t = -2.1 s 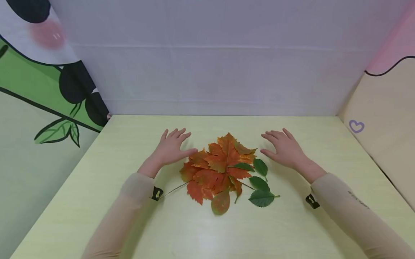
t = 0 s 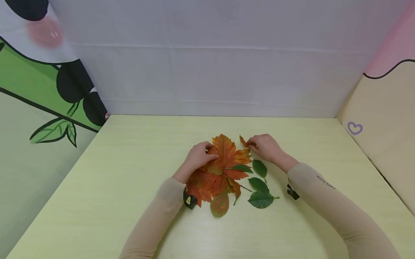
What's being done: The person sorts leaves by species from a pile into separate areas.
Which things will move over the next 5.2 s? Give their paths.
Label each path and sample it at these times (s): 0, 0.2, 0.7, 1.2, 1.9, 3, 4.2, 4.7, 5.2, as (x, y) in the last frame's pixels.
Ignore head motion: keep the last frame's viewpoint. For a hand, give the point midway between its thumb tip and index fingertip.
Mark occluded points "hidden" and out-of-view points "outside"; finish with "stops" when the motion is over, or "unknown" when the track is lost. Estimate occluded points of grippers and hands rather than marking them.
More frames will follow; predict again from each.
small orange leaf: (244, 142) (249, 137) (263, 127) (271, 127) (280, 128) stops
right hand: (242, 145) (246, 141) (261, 131) (269, 127) (277, 127) (269, 135) (231, 183) (227, 189) (225, 193)

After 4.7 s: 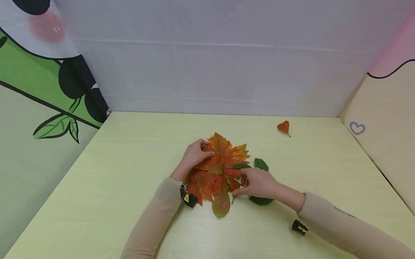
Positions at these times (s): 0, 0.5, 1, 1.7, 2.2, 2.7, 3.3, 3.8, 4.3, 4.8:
small orange leaf: (233, 184) (232, 184) (233, 183) (233, 180) (240, 175) (256, 169) (277, 149) (293, 136) (301, 129) (297, 128)
right hand: (229, 187) (228, 191) (226, 187) (232, 181) (241, 175) (258, 173) (277, 154) (292, 141) (299, 134) (295, 131)

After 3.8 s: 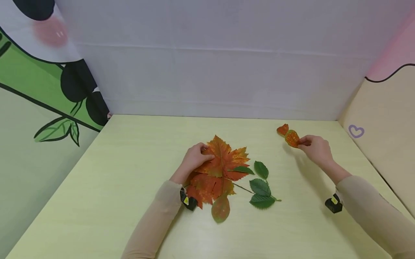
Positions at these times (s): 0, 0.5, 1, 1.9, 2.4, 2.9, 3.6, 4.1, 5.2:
small orange leaf: (292, 139) (300, 133) (297, 131) (293, 130) stops
right hand: (291, 144) (298, 137) (294, 134) (292, 133) (289, 135) (270, 144) (240, 174) (224, 196) (216, 201)

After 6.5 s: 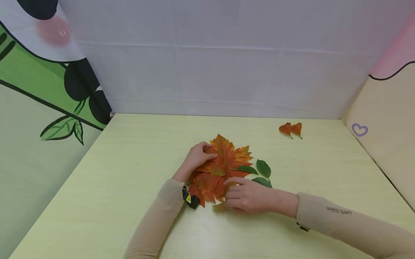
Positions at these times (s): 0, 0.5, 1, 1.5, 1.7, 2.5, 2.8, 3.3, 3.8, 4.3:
large orange maple leaves: (225, 158) (225, 158) (224, 158) (222, 158) (219, 157) stops
oval orange-green leaf: (220, 206) (226, 201) (237, 190) (253, 183) (264, 170) (295, 141) (306, 134) (312, 129) stops
right hand: (221, 205) (225, 200) (235, 186) (253, 177) (264, 167) (294, 141) (303, 135) (311, 129) stops

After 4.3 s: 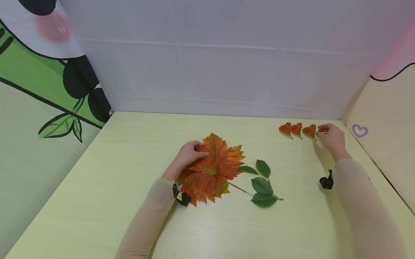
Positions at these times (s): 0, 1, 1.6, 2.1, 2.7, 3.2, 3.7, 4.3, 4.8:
small green leaf: (263, 168) (263, 168) (264, 169) (268, 166) (284, 156) (306, 152) (318, 150) stops
right hand: (309, 130) (265, 153) (259, 165) (261, 162) (277, 152) (301, 146) (313, 146) (312, 145) (294, 149)

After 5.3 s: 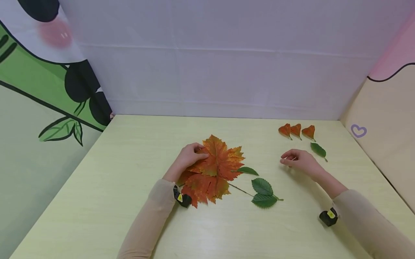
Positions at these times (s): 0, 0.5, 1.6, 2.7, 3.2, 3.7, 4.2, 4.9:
broad green leaf: (262, 186) (262, 186) (262, 189) (288, 164) (300, 155) (305, 150) stops
right hand: (275, 160) (260, 175) (258, 183) (282, 159) (295, 151) (302, 147) (303, 148) (288, 152)

